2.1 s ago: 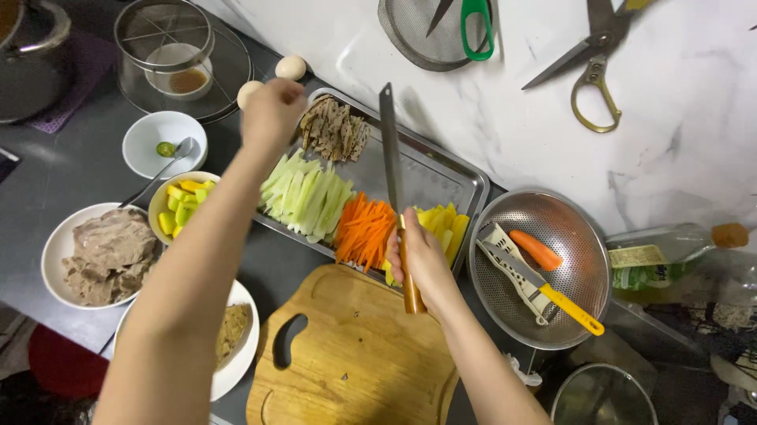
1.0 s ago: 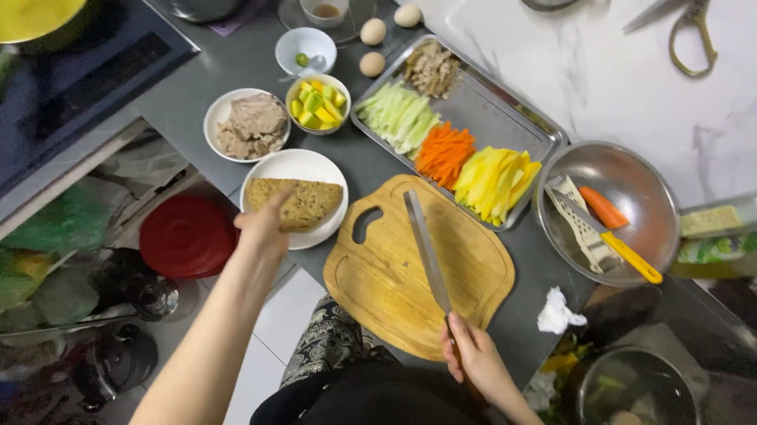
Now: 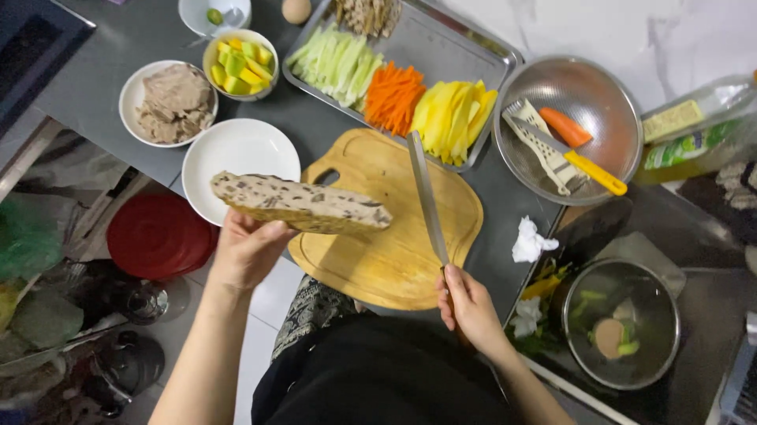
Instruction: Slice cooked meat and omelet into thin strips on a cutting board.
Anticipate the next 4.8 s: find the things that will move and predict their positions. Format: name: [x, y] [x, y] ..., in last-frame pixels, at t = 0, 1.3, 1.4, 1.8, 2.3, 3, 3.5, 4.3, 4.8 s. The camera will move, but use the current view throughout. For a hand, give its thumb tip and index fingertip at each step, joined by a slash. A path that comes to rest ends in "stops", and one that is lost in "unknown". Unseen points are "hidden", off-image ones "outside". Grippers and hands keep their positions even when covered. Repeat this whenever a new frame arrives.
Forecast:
long knife with wooden handle: [438, 242] [411, 271] [413, 267] [413, 263] [413, 260] [407, 263] [374, 224] [386, 229] [390, 226]
large golden speckled omelet slab: [302, 205] [388, 234] [391, 230] [390, 229] [386, 225] [383, 224] [381, 219] [370, 218] [363, 228]
left hand: [279, 226]/[274, 186] [384, 271]/[371, 219] [383, 270]/[369, 223] [386, 261]/[370, 220] [379, 258]/[365, 215] [383, 255]/[373, 217] [378, 251]/[371, 214] [376, 254]/[349, 195] [367, 250]/[343, 195]
right hand: [452, 269]/[440, 288] [434, 307]/[435, 321] [433, 303]/[436, 320] [426, 301]/[434, 311] [434, 288]/[438, 306] [429, 294]/[435, 303] [398, 257]/[407, 273] [404, 257]/[410, 268] [411, 253]/[418, 268]

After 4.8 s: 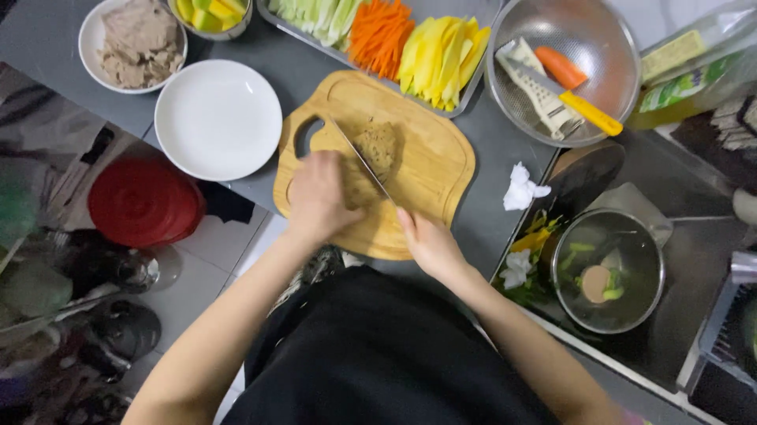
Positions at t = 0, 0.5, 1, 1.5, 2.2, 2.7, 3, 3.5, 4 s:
long knife with wooden handle: [381, 187] [434, 210] [452, 212] [404, 215] [398, 214] [404, 213] [401, 222] [387, 213] [389, 220]
large golden speckled omelet slab: [351, 183] [244, 128] [215, 128] stops
small speckled omelet wedge: [378, 145] [378, 145] [388, 162] [365, 181] [365, 174] [373, 167] [376, 165] [378, 160] [375, 154]
left hand: [357, 210]/[331, 152] [262, 158]/[232, 84] [376, 187]/[390, 159] [356, 174]/[329, 163] [370, 206]/[357, 173] [378, 199]/[367, 175] [377, 199]/[366, 176] [370, 196]/[362, 177] [371, 197]/[362, 177]
right hand: [402, 213]/[409, 229] [453, 224]/[438, 254] [470, 225]/[450, 255] [421, 239]/[421, 269] [418, 243]/[418, 274] [433, 247]/[428, 279] [427, 257]/[428, 285] [406, 242]/[408, 261] [405, 247]/[408, 259]

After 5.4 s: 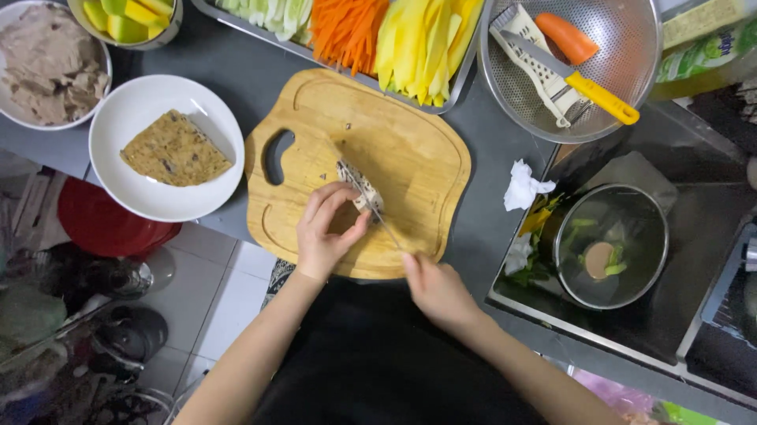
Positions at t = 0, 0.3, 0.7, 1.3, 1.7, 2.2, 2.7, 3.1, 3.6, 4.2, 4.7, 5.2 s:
long knife with wooden handle: [386, 227] [380, 225] [373, 210] [414, 221] [418, 217] [405, 259] [402, 258] [373, 237] [365, 225] [393, 251] stops
small speckled omelet wedge: [361, 190] [366, 194] [404, 179] stops
thin speckled omelet slice and strips: hidden hidden [349, 215] [337, 231] [359, 229] [353, 226] [346, 221] [339, 216] [340, 219] [344, 230] [344, 218] [345, 215]
left hand: [365, 216]/[352, 197] [362, 217]/[351, 199] [353, 221]/[340, 200] [344, 233]/[326, 196] [356, 253]/[343, 211] [360, 244]/[358, 222] [356, 240]/[354, 219] [352, 238]/[352, 216] [355, 240]/[356, 219] [355, 238]/[348, 219] stops
right hand: [408, 262]/[413, 270] [400, 255]/[406, 262] [401, 244]/[404, 255] [439, 252]/[441, 259] [442, 246]/[446, 250] [432, 286]/[442, 290] [432, 292]/[448, 298] [400, 266]/[415, 273] [395, 255]/[408, 265] [423, 282]/[432, 285] [412, 273]/[424, 282] [414, 278]/[424, 281]

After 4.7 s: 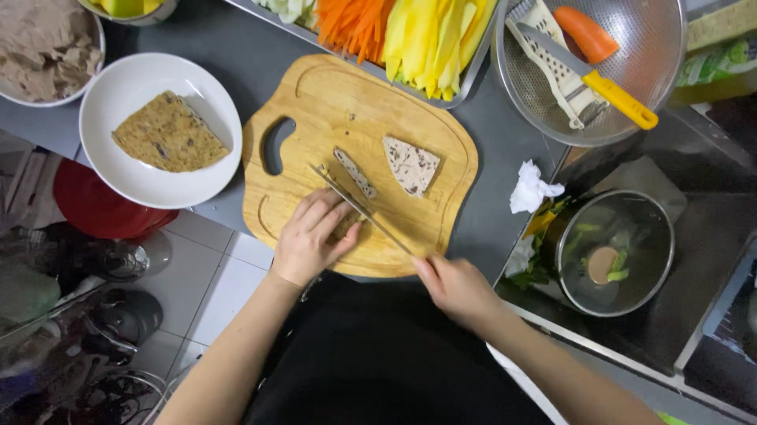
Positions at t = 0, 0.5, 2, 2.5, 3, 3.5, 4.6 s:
long knife with wooden handle: [390, 237] [393, 242] [346, 207] [381, 240] [365, 227] [371, 208] [348, 213]
thin speckled omelet slice and strips: [347, 204] [346, 197] [362, 192] stops
right hand: [414, 262]/[426, 271] [416, 268]/[426, 270] [378, 239]/[389, 247] [411, 272]/[419, 276] [395, 257]/[409, 270] [400, 232]/[407, 264] [376, 247]/[392, 254]

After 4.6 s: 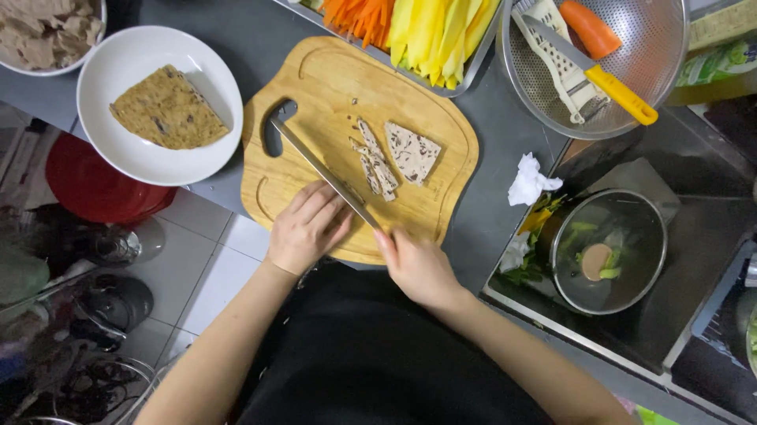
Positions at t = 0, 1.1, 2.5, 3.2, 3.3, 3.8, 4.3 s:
long knife with wooden handle: [351, 202] [386, 236] [386, 236] [352, 202] [342, 193] [369, 198] [387, 235]
right hand: [379, 236]/[393, 244] [413, 269]/[422, 269] [413, 268]/[427, 274] [382, 237]/[389, 244] [372, 226]/[380, 234] [396, 225]/[402, 242] [414, 267]/[423, 269]

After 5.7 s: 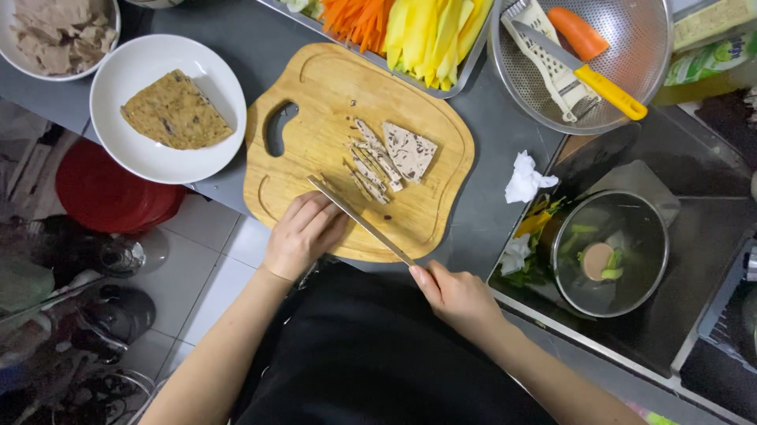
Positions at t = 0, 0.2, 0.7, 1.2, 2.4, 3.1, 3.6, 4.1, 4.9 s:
long knife with wooden handle: [388, 244] [386, 243] [377, 231] [373, 216] [381, 207] [446, 198] [436, 196] [443, 227] [429, 204]
thin speckled omelet slice and strips: [370, 164] [370, 164] [370, 164] [370, 164] [370, 164] [380, 164] [379, 166] [368, 170] [371, 96]
left hand: [343, 214]/[340, 201] [342, 213]/[341, 200] [345, 213]/[342, 201] [340, 218]/[340, 205] [344, 215]/[346, 200] [375, 152]/[373, 118] [389, 168]/[385, 141] [341, 171]/[314, 159] [398, 109]/[363, 61]
right hand: [417, 273]/[433, 283] [414, 274]/[434, 284] [404, 266]/[410, 261] [406, 236]/[416, 263] [410, 233]/[413, 265] [468, 233]/[468, 265] [463, 230]/[462, 261] [465, 245]/[465, 280] [449, 222]/[442, 260]

